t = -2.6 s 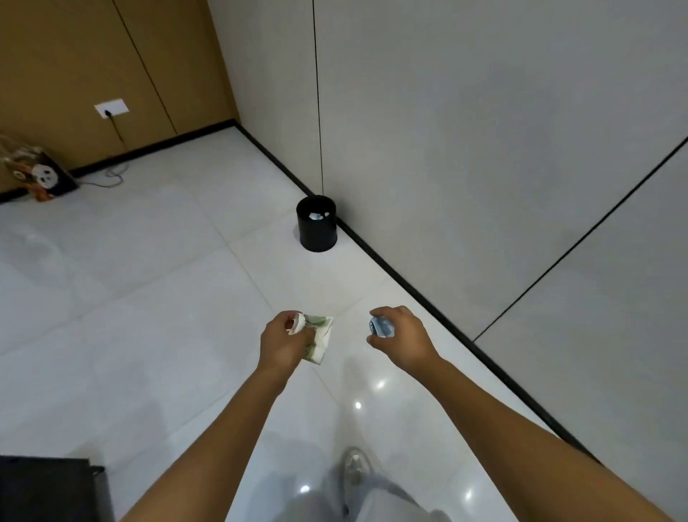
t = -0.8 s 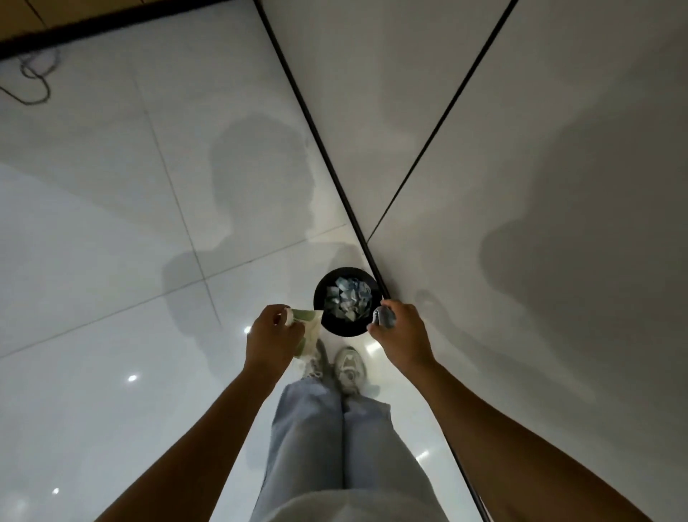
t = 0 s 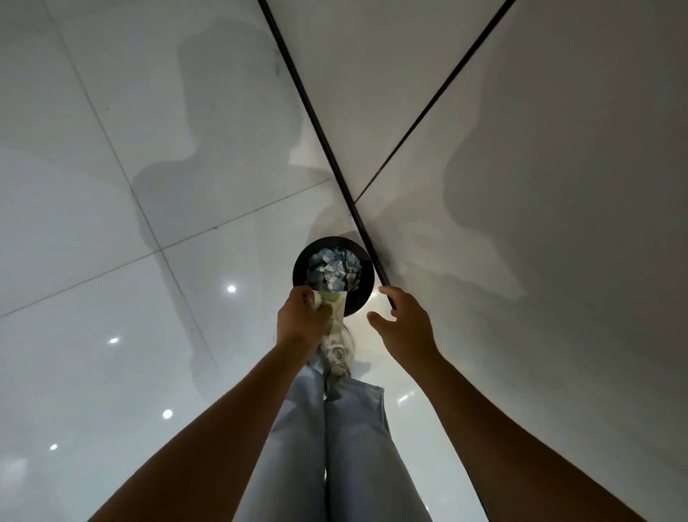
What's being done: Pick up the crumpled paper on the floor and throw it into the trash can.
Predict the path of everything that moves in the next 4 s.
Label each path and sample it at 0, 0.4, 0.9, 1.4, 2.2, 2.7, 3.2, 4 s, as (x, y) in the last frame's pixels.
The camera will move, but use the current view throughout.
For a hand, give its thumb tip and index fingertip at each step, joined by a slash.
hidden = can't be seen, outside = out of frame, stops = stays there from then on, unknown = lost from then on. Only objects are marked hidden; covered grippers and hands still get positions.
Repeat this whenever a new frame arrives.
green and white crumpled paper cup: (331, 308) (329, 264) hidden hidden hidden hidden hidden hidden
left hand: (327, 305)/(313, 289) (316, 299)/(293, 282) (66, 439)/(19, 394) unknown
right hand: (369, 310)/(379, 285) (364, 318)/(372, 289) (66, 418)/(45, 343) unknown

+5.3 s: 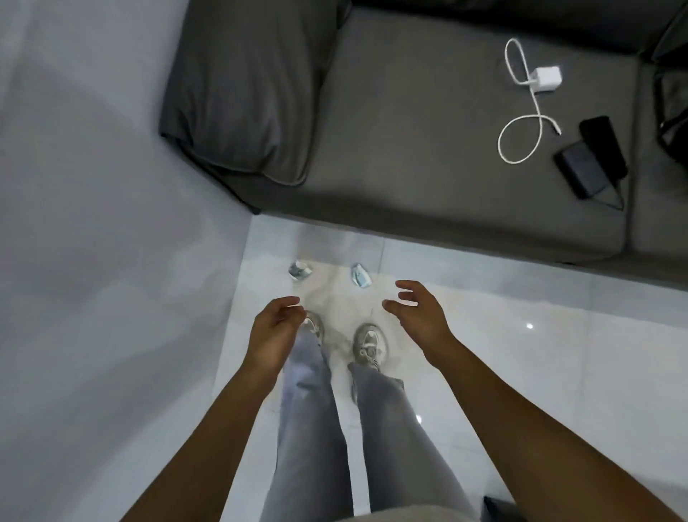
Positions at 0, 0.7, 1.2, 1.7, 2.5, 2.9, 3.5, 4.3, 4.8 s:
blue and white crumpled paper cup: (360, 276) (362, 276) (329, 282) (276, 285) (271, 293) (306, 256) outside outside outside
blue and white crumpled paper cup: (300, 270) (300, 270) (300, 270) (300, 270) (313, 281) (369, 279) outside outside hidden
left hand: (302, 313)/(304, 301) (313, 295)/(315, 289) (320, 275)/(316, 268) (279, 280)/(270, 272) (271, 289)/(268, 276) (305, 250)/(307, 228) outside outside unknown
right hand: (384, 300)/(392, 283) (351, 283)/(370, 270) (319, 288)/(328, 268) (295, 287)/(302, 261) (303, 288)/(312, 267) (339, 280)/(386, 253) outside unknown

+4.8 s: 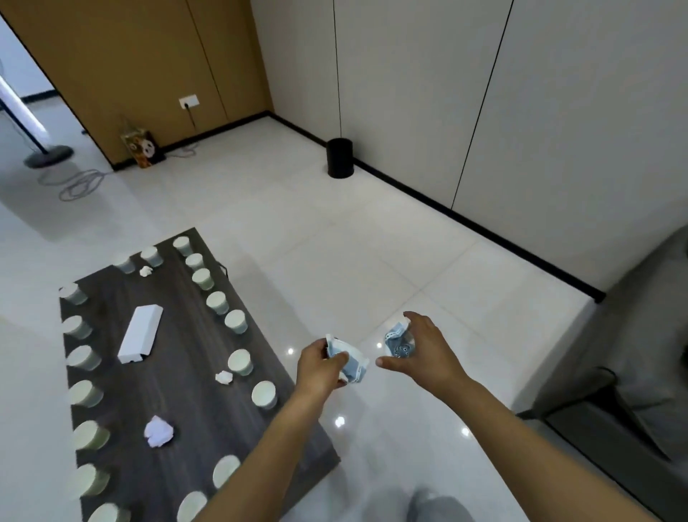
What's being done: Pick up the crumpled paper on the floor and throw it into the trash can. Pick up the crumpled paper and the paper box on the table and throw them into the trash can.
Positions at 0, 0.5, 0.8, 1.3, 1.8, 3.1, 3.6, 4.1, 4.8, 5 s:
blue and white crumpled paper cup: (346, 360) (388, 202) (371, 161) (360, 99) (343, 79) (330, 112) (333, 113) hidden hidden hidden
blue and white crumpled paper cup: (399, 339) (423, 190) (399, 149) (380, 100) (361, 76) (332, 114) hidden hidden hidden hidden
left hand: (344, 355)/(343, 344) (385, 199)/(381, 195) (369, 158)/(366, 156) (358, 97)/(356, 95) (341, 77)/(339, 77) (330, 111)/(328, 113) (335, 112)/(333, 117) (301, 86)/(298, 89) (335, 77)/(332, 82) (343, 84)/(341, 88)
right hand: (374, 359)/(401, 311) (411, 195)/(424, 175) (390, 151)/(399, 137) (373, 100)/(380, 93) (355, 76)/(359, 72) (338, 112)/(338, 110) (342, 106)/(340, 104) (306, 82)/(300, 82) (319, 77)/(306, 77) (328, 82)/(315, 83)

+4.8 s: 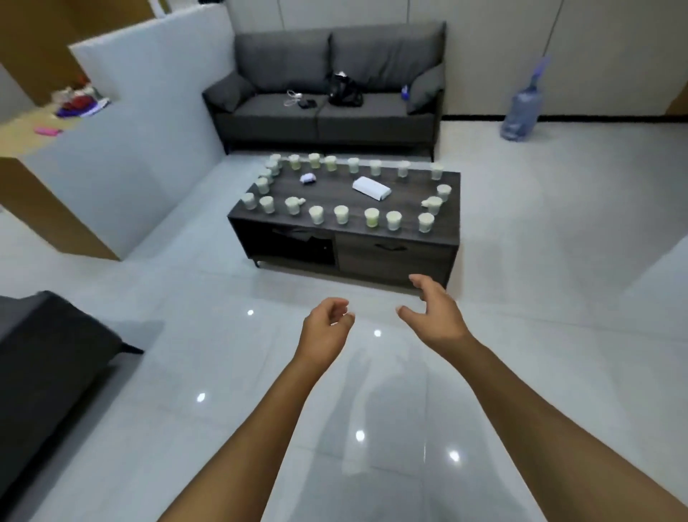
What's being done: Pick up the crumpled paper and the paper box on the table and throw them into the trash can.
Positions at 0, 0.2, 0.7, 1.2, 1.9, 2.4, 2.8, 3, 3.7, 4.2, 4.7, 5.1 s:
small white crumpled tissue: (302, 200) (302, 200) (302, 200) (302, 200) (302, 200) (302, 200) (302, 200) (298, 201) (287, 191) (276, 183) (275, 184) (281, 187)
left hand: (351, 312)/(349, 301) (302, 289)/(302, 281) (296, 215)/(296, 212) (282, 186)/(282, 186) (272, 152)/(272, 152) (264, 153)/(265, 155) (271, 167)/(272, 169) (276, 177)/(278, 178) (283, 181)/(285, 180) (276, 175)/(277, 173) (276, 176)/(275, 173) (282, 178)/(281, 177)
right hand: (398, 304)/(411, 274) (342, 280)/(350, 251) (332, 209)/(336, 193) (313, 184)/(320, 176) (296, 153)/(302, 150) (288, 157)/(294, 156) (292, 178)/(299, 178) (291, 191)/(299, 191) (280, 184)/(283, 180) (280, 176)/(284, 171) (301, 178)/(299, 173) (304, 182)/(302, 181)

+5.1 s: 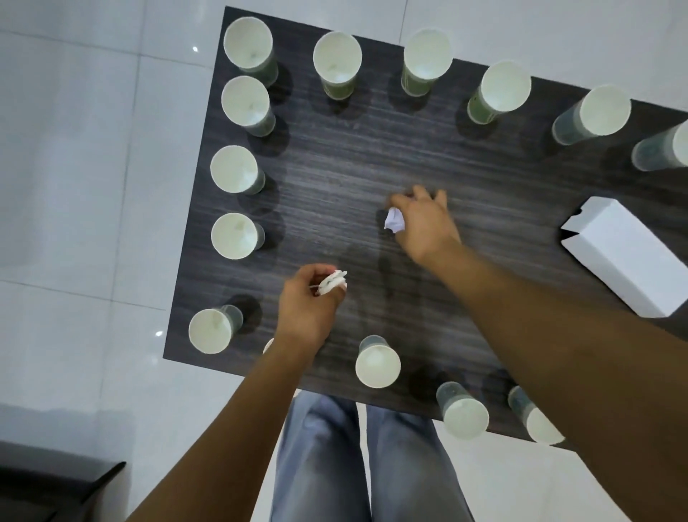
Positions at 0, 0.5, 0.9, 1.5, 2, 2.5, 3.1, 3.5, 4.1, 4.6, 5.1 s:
small white crumpled tissue: (332, 282) (378, 307) outside outside outside outside outside outside outside outside hidden
pale purple crumpled paper: (396, 220) (439, 305) outside outside outside outside outside outside outside outside outside
left hand: (341, 281)/(337, 267) (402, 327)/(402, 311) outside outside outside outside outside outside outside outside outside
right hand: (405, 228)/(392, 206) (438, 331)/(443, 278) outside outside outside outside outside outside outside outside outside

